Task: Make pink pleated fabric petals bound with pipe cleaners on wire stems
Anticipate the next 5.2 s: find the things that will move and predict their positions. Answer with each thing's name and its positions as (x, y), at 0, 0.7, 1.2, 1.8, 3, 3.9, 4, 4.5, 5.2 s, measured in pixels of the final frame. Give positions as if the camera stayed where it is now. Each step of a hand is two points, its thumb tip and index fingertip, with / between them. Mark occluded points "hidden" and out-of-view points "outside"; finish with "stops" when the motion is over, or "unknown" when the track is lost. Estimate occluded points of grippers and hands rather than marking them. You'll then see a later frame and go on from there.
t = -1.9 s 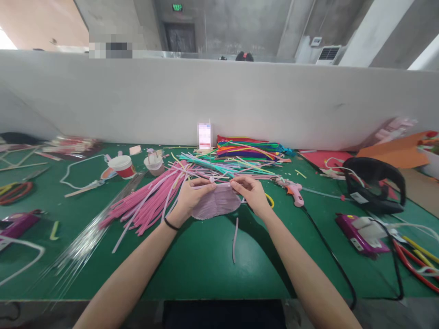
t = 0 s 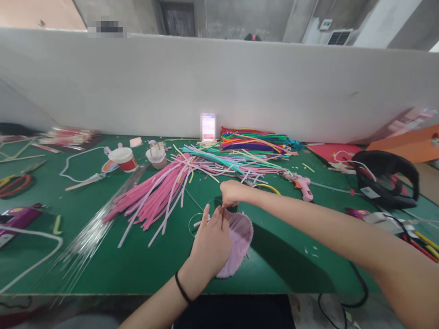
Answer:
lilac pleated petal on wire stem: (233, 243) (235, 243) (234, 241) (233, 251) (222, 242) (257, 195) (256, 193) (247, 184) (215, 160)
left hand: (229, 232)/(228, 213) (232, 235)/(228, 213) (228, 234)/(229, 213) (231, 235)/(231, 216) (198, 211)/(204, 206) (234, 212)/(234, 208) (236, 212)/(235, 205) (233, 202)/(230, 195) (215, 184)/(210, 180)
right hand: (227, 209)/(226, 208) (223, 210)/(218, 207) (236, 208)/(225, 208) (228, 218)/(226, 220) (225, 234)/(229, 209) (234, 183)/(221, 173) (232, 180)/(221, 171) (233, 160)/(224, 149) (239, 192)/(235, 189)

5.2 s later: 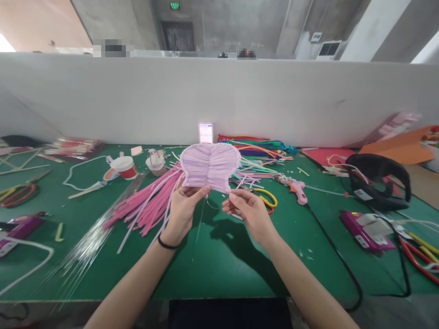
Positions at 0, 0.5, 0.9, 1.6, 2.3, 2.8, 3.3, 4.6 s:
lilac pleated petal on wire stem: (210, 166) (209, 168) (218, 179) (208, 217) (205, 217) (207, 219) (209, 214) (208, 213)
left hand: (210, 189)/(206, 185) (211, 192)/(207, 188) (209, 195)/(211, 194) (211, 263)/(217, 238) (219, 270)/(224, 237) (218, 266)/(222, 239) (225, 265)/(234, 228) unknown
right hand: (232, 196)/(229, 193) (232, 195)/(228, 199) (229, 202)/(230, 206) (231, 231)/(238, 230) (224, 226)/(229, 225) (227, 222)/(235, 226) (235, 225)/(240, 219) (236, 218)/(236, 221)

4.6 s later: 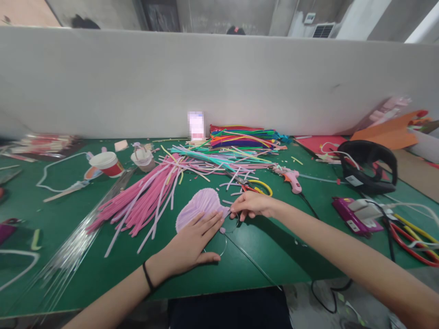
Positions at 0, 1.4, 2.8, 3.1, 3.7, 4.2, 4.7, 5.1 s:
lilac pleated petal on wire stem: (202, 209) (196, 206) (222, 180) (252, 149) (234, 160) (234, 163) (231, 166) (229, 168)
right hand: (231, 212)/(231, 215) (229, 210)/(228, 215) (239, 178)/(236, 180) (246, 170)/(247, 170) (234, 184)/(234, 181) (234, 186)/(234, 184) stops

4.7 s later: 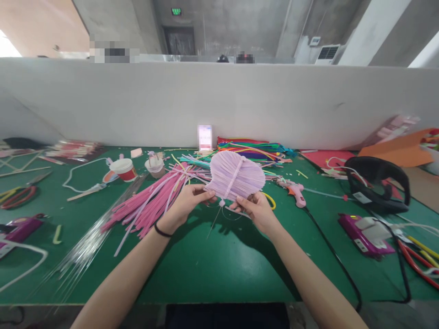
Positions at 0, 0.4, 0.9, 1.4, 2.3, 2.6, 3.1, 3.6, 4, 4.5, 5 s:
lilac pleated petal on wire stem: (235, 176) (234, 178) (228, 184) (229, 185) (240, 181) (240, 180) (241, 181) (242, 181) (243, 180) (226, 185) (226, 197)
left hand: (216, 193)/(216, 196) (217, 199)/(212, 180) (221, 195)/(221, 188) (220, 193)/(220, 189) (216, 194)/(213, 190) (216, 193)/(213, 190) (221, 194)/(219, 197) (217, 190)/(218, 193) (215, 190)/(216, 193) (212, 192)/(210, 171) (216, 193)/(214, 195)
right hand: (237, 198)/(235, 195) (238, 197)/(238, 195) (228, 205)/(230, 196) (225, 209)/(227, 197) (229, 201)/(228, 194) (229, 202)/(229, 193) (229, 201)/(230, 190) (229, 202)/(230, 192) (229, 203)/(228, 193) (238, 204)/(236, 208) (265, 178)/(251, 185)

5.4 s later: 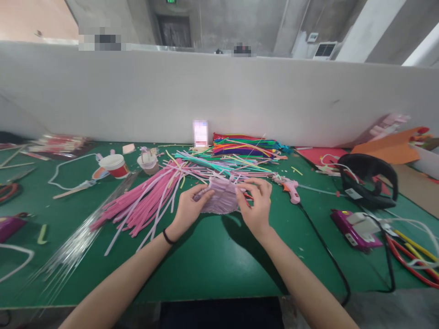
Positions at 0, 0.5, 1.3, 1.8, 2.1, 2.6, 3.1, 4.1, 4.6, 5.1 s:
lilac pleated petal on wire stem: (222, 196) (224, 199) (210, 202) (185, 234) (188, 236) (197, 259) (195, 252) (195, 252) (201, 234) (201, 233)
short lilac pipe cleaner piece: (242, 212) (242, 212) (242, 212) hidden hidden hidden hidden (223, 192) (213, 206) (214, 205)
left hand: (214, 192)/(213, 191) (217, 196)/(215, 194) (202, 183)/(202, 190) (199, 190)/(198, 201) (180, 187)/(174, 192) (169, 176)/(168, 178) (161, 171)/(156, 161) (209, 202)/(206, 205) (209, 193)/(208, 193) (207, 195)/(208, 191)
right hand: (239, 190)/(239, 184) (232, 190)/(229, 181) (247, 183)/(249, 177) (217, 215)/(213, 201) (215, 210)/(215, 204) (219, 218)/(215, 213) (228, 200)/(230, 212) (229, 197)/(226, 196) (215, 207)/(216, 209) (217, 210)/(213, 208)

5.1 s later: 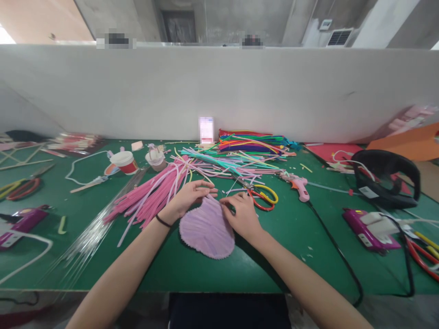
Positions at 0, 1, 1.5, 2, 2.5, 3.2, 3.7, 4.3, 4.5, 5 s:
lilac pleated petal on wire stem: (207, 228) (210, 233) (209, 233) (210, 229) (211, 232) (211, 235) (207, 239) stops
short lilac pipe cleaner piece: (219, 202) (219, 203) (221, 206) (225, 207) (225, 209) (230, 214) (241, 207) hidden hidden hidden
long lilac pipe cleaner: hidden hidden hidden hidden hidden hidden hidden (172, 200) (171, 199) (193, 206)
left hand: (213, 191)/(213, 188) (216, 201)/(217, 187) (215, 195)/(214, 186) (213, 194)/(212, 186) (214, 195)/(213, 187) (215, 198)/(213, 189) (213, 190)/(212, 189) (182, 182)/(175, 181) (177, 174)/(173, 177) (186, 208)/(180, 217)
right hand: (223, 206)/(219, 205) (227, 205)/(219, 206) (224, 209)/(219, 210) (236, 198)/(236, 199) (236, 215)/(238, 216) (237, 220)/(240, 221) (241, 197)/(242, 199) (233, 202)/(236, 205) (227, 205)/(232, 210) (234, 203)/(234, 207)

